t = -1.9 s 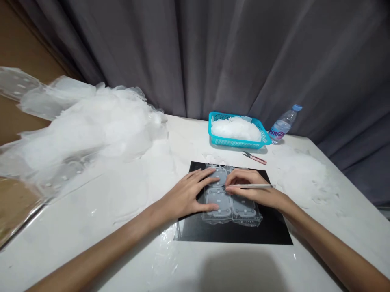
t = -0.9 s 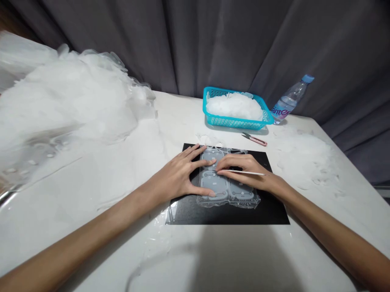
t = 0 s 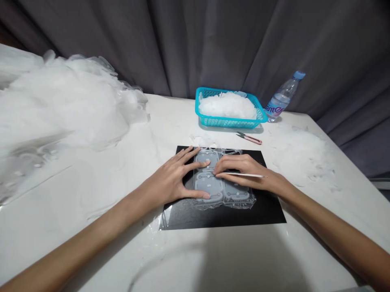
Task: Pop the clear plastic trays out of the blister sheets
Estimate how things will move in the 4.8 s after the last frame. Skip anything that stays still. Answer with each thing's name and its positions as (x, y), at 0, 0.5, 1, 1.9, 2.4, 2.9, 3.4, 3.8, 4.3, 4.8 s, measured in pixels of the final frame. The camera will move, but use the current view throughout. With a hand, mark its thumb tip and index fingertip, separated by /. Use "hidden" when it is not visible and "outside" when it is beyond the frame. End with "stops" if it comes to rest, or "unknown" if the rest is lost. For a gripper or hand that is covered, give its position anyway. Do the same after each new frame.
white craft knife: (241, 174) (235, 184) (239, 185) (258, 167) (236, 168) (229, 156) (221, 162) (233, 164) (236, 164) (238, 168)
clear plastic blister sheet: (224, 182) (224, 182) (221, 183) (216, 179) (216, 178) (217, 179) (217, 175) (216, 177) stops
clear plastic tray: (207, 161) (207, 161) (203, 162) (196, 171) (200, 179) (200, 184) (199, 180) (195, 176) (197, 178) (198, 178)
left hand: (208, 199)/(208, 163) (207, 196)/(208, 162) (207, 172)/(200, 178) (202, 162)/(204, 167) (205, 171)/(201, 178) (206, 177)/(198, 185) (201, 181)/(203, 186) (198, 167)/(193, 169) (211, 177)/(199, 170) (212, 176)/(198, 171)
right hand: (222, 176)/(216, 179) (214, 177)/(208, 173) (213, 175)/(208, 171) (220, 171)/(205, 155) (210, 157)/(208, 160) (199, 169)/(204, 173) (203, 154)/(207, 155) (207, 162)/(210, 166) (210, 170)/(208, 171) (212, 172)/(208, 171)

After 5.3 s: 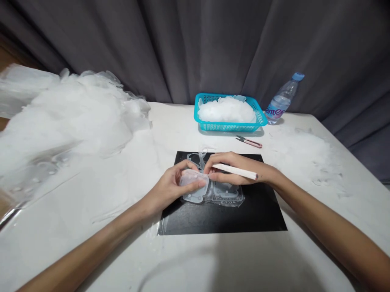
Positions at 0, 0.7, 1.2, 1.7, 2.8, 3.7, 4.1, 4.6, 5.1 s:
white craft knife: (233, 170) (230, 168) (252, 171) (249, 185) (255, 135) (242, 131) (276, 195) (268, 200) (265, 203)
clear plastic blister sheet: (213, 183) (214, 177) (211, 177) (211, 177) (211, 177) (210, 173) (215, 172) stops
clear plastic tray: (194, 183) (207, 212) (201, 187) (199, 186) (215, 141) hidden hidden hidden hidden
left hand: (207, 182)/(197, 174) (215, 201)/(206, 196) (203, 192)/(197, 188) (201, 190)/(195, 186) (205, 188)/(202, 164) (212, 218)/(227, 197) (217, 214)/(232, 198) (220, 213)/(233, 197) (223, 216)/(234, 197)
right hand: (210, 178)/(206, 179) (214, 162)/(213, 164) (214, 175)/(216, 172) (211, 187)/(212, 187) (224, 133)/(226, 135) (226, 114)/(219, 119) (249, 187)/(246, 187) (246, 198)/(239, 198) (242, 200)/(236, 200)

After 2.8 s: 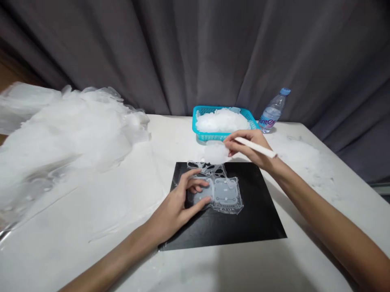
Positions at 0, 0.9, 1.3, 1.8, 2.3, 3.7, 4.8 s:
white craft knife: (253, 146) (240, 141) (276, 203) (269, 208) (266, 211) (275, 208) (262, 204)
left hand: (207, 198)/(204, 174) (215, 229)/(229, 207) (220, 225)/(233, 208) (222, 224)/(235, 207) (226, 227)/(236, 206) (224, 225)/(235, 207) (218, 221)/(234, 205)
right hand: (224, 144)/(226, 146) (225, 126)/(219, 131) (250, 196)/(247, 196) (247, 206)/(240, 207) (244, 209)/(238, 209) (250, 208)/(245, 206) (239, 194)/(231, 192)

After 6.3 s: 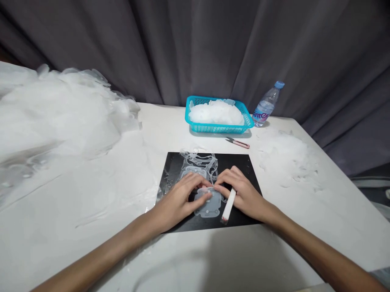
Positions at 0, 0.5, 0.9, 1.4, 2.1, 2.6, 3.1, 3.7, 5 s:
white craft knife: (229, 205) (234, 202) (238, 205) (237, 177) (238, 214) (238, 218) (241, 215) (233, 211) (239, 206)
clear plastic blister sheet: (205, 175) (209, 177) (210, 177) (214, 172) (217, 167) stops
clear plastic tray: (208, 201) (209, 205) (211, 206) (207, 193) (206, 192) (208, 195) (207, 193) (213, 189) (208, 178)
left hand: (211, 194)/(211, 191) (213, 199)/(214, 199) (214, 201)/(215, 201) (207, 198)/(210, 196) (205, 195)/(204, 191) (205, 194)/(206, 188) (209, 188)/(207, 183) (211, 210)/(213, 178) (205, 181)/(210, 171)
right hand: (216, 189)/(215, 190) (217, 193)/(221, 198) (219, 195)/(224, 200) (231, 167)/(232, 171) (221, 192)/(219, 192) (223, 191)/(219, 189) (222, 191)/(215, 177) (221, 187)/(216, 177) (226, 181)/(222, 181)

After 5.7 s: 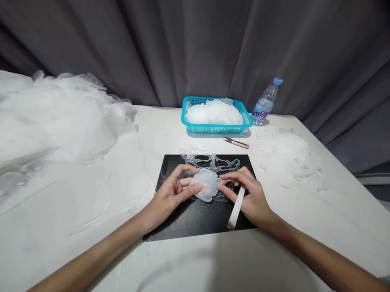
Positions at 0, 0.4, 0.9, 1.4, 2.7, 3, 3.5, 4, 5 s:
white craft knife: (236, 208) (238, 214) (236, 218) (236, 220) (236, 216) (234, 215) (235, 219) (242, 131) (237, 201)
clear plastic blister sheet: (213, 167) (213, 167) (213, 167) (213, 167) (213, 167) (213, 167) (213, 167) (208, 175) (212, 173)
clear plastic tray: (206, 184) (206, 186) (207, 192) (209, 188) (209, 196) (207, 193) (208, 187) (218, 123) hidden
left hand: (201, 184)/(197, 174) (203, 184)/(195, 185) (200, 182)/(206, 193) (204, 188)/(208, 178) (208, 197)/(208, 189) (207, 195)/(205, 185) (198, 190)/(202, 179) (195, 212)/(210, 196) (195, 225)/(210, 201)
right hand: (221, 185)/(221, 179) (218, 192)/(216, 187) (213, 199)/(216, 176) (217, 199)/(216, 179) (219, 192)/(217, 189) (216, 196)/(215, 190) (221, 192)/(218, 193) (229, 119)/(227, 127) (214, 201)/(211, 201)

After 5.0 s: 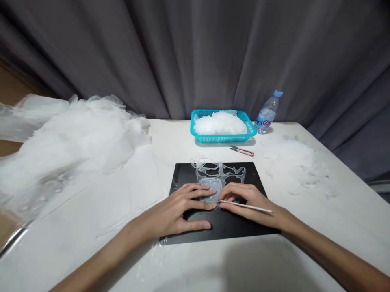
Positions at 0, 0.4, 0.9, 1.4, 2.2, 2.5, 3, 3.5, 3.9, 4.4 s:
white craft knife: (246, 206) (243, 209) (242, 214) (249, 211) (241, 221) (237, 222) (259, 180) (264, 200) (262, 212) (237, 216)
clear plastic tray: (210, 189) (210, 189) (210, 189) (210, 189) (210, 189) (209, 187) (219, 183) (225, 184) (207, 205) (212, 212)
left hand: (207, 229)/(220, 206) (208, 232)/(220, 211) (208, 228)/(219, 211) (208, 225)/(220, 208) (204, 195)/(195, 204) (215, 196)/(214, 206) (205, 203)/(201, 211) (204, 183)/(207, 203) (211, 199)/(211, 198) (217, 203)/(218, 206)
right hand: (224, 205)/(221, 206) (220, 209)/(216, 210) (222, 211)/(215, 211) (228, 207)/(224, 210) (219, 203)/(210, 194) (219, 201)/(212, 196) (236, 171)/(233, 175) (234, 185)/(228, 185) (232, 199)/(216, 201) (216, 198)/(215, 198)

